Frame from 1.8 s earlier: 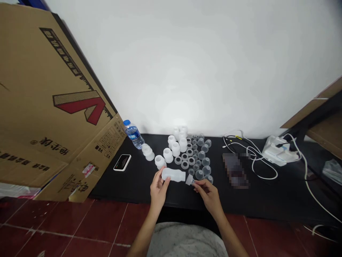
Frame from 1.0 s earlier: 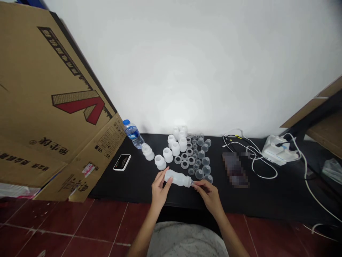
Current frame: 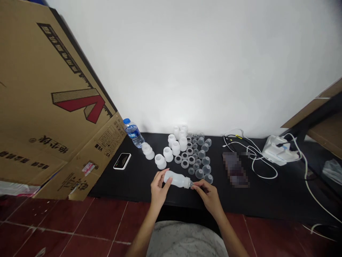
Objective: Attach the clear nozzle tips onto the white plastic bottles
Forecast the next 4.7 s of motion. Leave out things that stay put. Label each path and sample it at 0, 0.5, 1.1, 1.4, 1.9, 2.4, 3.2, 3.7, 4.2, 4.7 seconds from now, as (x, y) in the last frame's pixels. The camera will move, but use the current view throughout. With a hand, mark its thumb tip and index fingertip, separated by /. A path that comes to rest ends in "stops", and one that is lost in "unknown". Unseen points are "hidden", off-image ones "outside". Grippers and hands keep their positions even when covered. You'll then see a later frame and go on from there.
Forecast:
clear nozzle tip with collar: (189, 183) (190, 185) (193, 184) (194, 184) (193, 184) (192, 185) (186, 175) (188, 181) (188, 181) (188, 184)
clear plastic cap: (209, 178) (209, 178) (209, 178) (209, 178) (209, 178) (209, 178) (197, 184) (194, 184) (193, 182) (193, 186)
left hand: (171, 176)/(169, 170) (172, 178)/(171, 171) (177, 183)/(174, 174) (176, 183)/(174, 174) (179, 184)/(178, 177) (181, 187)/(177, 178) (175, 178)/(169, 169) (175, 179)/(172, 170) stops
right hand: (194, 185)/(192, 186) (197, 182)/(196, 195) (191, 187)/(191, 180) (191, 188)/(191, 182) (191, 189)/(190, 181) (190, 192)/(191, 180) (198, 186)/(201, 183) (199, 185)/(199, 184) (198, 186)/(198, 181) (196, 190)/(199, 193)

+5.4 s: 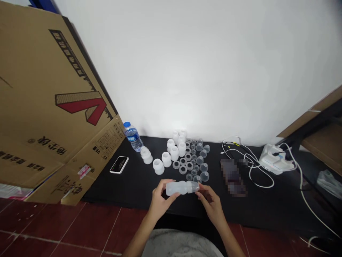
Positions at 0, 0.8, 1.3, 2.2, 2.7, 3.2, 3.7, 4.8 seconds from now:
white plastic bottle: (176, 188) (168, 187) (145, 169) stops
clear nozzle tip with collar: (190, 187) (168, 182) (142, 164) stops
clear plastic cap: (194, 187) (169, 180) (141, 163) stops
translucent collar ring: (183, 170) (183, 170) (183, 170) (182, 178) (179, 179) (182, 181) (187, 187) (189, 188)
clear nozzle tip: (189, 177) (189, 177) (189, 177) (191, 182) (187, 186) (184, 186) (186, 184) (188, 184)
left hand: (178, 192)/(174, 181) (170, 190)/(166, 185) (149, 171)/(139, 166) (182, 184)/(183, 181) (179, 183)/(178, 183) (179, 184)/(181, 180) (184, 190)/(188, 185) (185, 194)/(190, 186)
right hand: (198, 193)/(196, 186) (191, 198)/(187, 191) (193, 192)/(190, 190) (193, 189)/(189, 180) (188, 192)/(189, 185) (189, 186)/(188, 186) (189, 188)/(186, 185) (191, 189)/(189, 187)

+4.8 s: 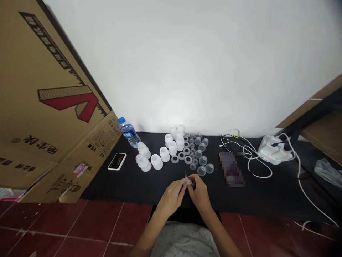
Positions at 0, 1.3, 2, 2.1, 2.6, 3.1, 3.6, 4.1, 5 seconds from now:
white plastic bottle: (157, 162) (169, 171) (170, 174) (171, 174) (171, 175) (171, 175) (172, 177) stops
translucent collar ring: (188, 181) (190, 183) (189, 176) (188, 176) (183, 176) (184, 178) (185, 181) (186, 181) (186, 178)
clear nozzle tip: (187, 178) (190, 184) (193, 176) (192, 177) (188, 177) (188, 179) (189, 182) (190, 182) (190, 178)
left hand: (184, 188)/(189, 180) (170, 173)/(168, 166) (170, 177)/(166, 171) (170, 177)/(165, 169) (168, 176)/(163, 166) (167, 175)/(164, 167) (170, 177)/(166, 168) stops
right hand: (190, 182)/(188, 180) (191, 184)/(186, 177) (194, 176)/(192, 176) (193, 176)/(192, 176) (188, 180)/(188, 176) (187, 181)/(186, 178) (192, 176)/(191, 192) (191, 177)/(192, 190) (193, 176)/(192, 182)

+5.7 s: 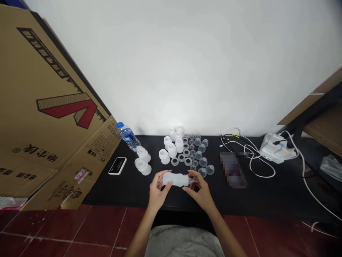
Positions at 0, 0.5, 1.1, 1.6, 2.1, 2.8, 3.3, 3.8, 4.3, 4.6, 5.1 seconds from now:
white plastic bottle: (174, 179) (174, 180) (168, 176) (168, 176) (169, 176) (169, 178) (179, 181) (175, 179) (159, 168) stops
translucent collar ring: (186, 181) (187, 181) (181, 176) (180, 176) (181, 178) (180, 182) (190, 175) (174, 177) (157, 164) stops
clear nozzle tip: (191, 181) (191, 181) (186, 175) (185, 176) (186, 179) (185, 183) (194, 172) (174, 175) (157, 163) stops
clear plastic cap: (202, 172) (202, 172) (196, 175) (193, 177) (187, 179) (186, 183) (195, 171) (174, 175) (156, 162) stops
translucent collar ring: (188, 162) (188, 162) (188, 162) (188, 162) (188, 162) (188, 162) (188, 162) (188, 162) (188, 162) (188, 162) (181, 176)
left hand: (171, 181)/(168, 172) (172, 182)/(168, 174) (165, 177)/(160, 170) (164, 176)/(161, 170) (166, 177)/(162, 170) (166, 177)/(164, 169) (180, 188)/(176, 178) (178, 182)/(174, 179) (163, 173)/(157, 166) (164, 174)/(151, 167) (178, 186)/(184, 177)
right hand: (185, 186)/(188, 173) (185, 184)/(186, 180) (194, 176)/(197, 173) (199, 176)/(198, 177) (190, 182)/(191, 178) (187, 186)/(192, 187) (194, 178)/(194, 172) (184, 188)/(179, 181) (183, 181)/(182, 179) (184, 179)/(184, 183) (194, 173)/(194, 165)

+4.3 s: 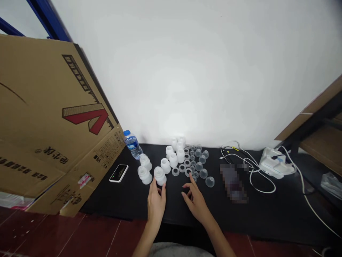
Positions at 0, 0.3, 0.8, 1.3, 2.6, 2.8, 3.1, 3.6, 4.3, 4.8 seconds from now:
translucent collar ring: (188, 172) (188, 172) (181, 186) (175, 187) (173, 188) (173, 188) (174, 186) (175, 186) (173, 183) (178, 187)
clear nozzle tip: (194, 178) (194, 178) (194, 178) (192, 180) (182, 189) (179, 187) stops
left hand: (164, 183)/(158, 175) (165, 184)/(153, 176) (178, 197)/(185, 188) (176, 192)/(176, 193) (172, 188)/(172, 185) (173, 188)/(173, 185) (173, 190)/(174, 183) (173, 189)/(175, 182) (171, 187)/(170, 181) (175, 191)/(177, 183)
right hand: (183, 192)/(183, 190) (184, 189)/(184, 194) (195, 184)/(195, 176) (193, 185)/(192, 184) (184, 200)/(180, 192) (180, 206)/(176, 191) (179, 210)/(172, 195) (183, 209)/(176, 198) (182, 203)/(175, 192) (185, 210)/(177, 203)

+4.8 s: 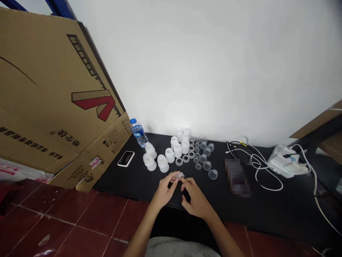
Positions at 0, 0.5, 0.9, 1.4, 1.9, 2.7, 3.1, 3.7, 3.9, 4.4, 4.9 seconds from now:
white plastic bottle: (170, 156) (170, 156) (170, 156) (170, 156) (170, 156) (178, 175) (183, 177) (176, 178) (175, 175) stops
translucent collar ring: (181, 176) (181, 176) (182, 177) (186, 177) (193, 179) (199, 179) (196, 179) (192, 180) (193, 181) (193, 176) (189, 177)
clear nozzle tip: (181, 178) (178, 172) (180, 173) (181, 172) (188, 179) (197, 180) (197, 180) (194, 179) (195, 181) (197, 178) (193, 178)
left hand: (178, 180)/(181, 173) (178, 181)/(182, 174) (178, 182)/(184, 175) (180, 187)/(186, 175) (170, 173)/(170, 166) (177, 174)/(179, 171) (184, 182)/(184, 174) (178, 182)/(175, 166) (177, 181)/(173, 173) (173, 176)/(170, 167) (173, 176)/(171, 166)
right hand: (186, 197)/(179, 191) (185, 196)/(179, 190) (186, 198)/(179, 191) (186, 190)/(182, 179) (191, 181)/(191, 176) (194, 179)/(196, 177) (192, 180)/(193, 177) (194, 180)/(193, 178) (194, 179)/(193, 177) (198, 177)/(198, 180) (192, 182)/(194, 178)

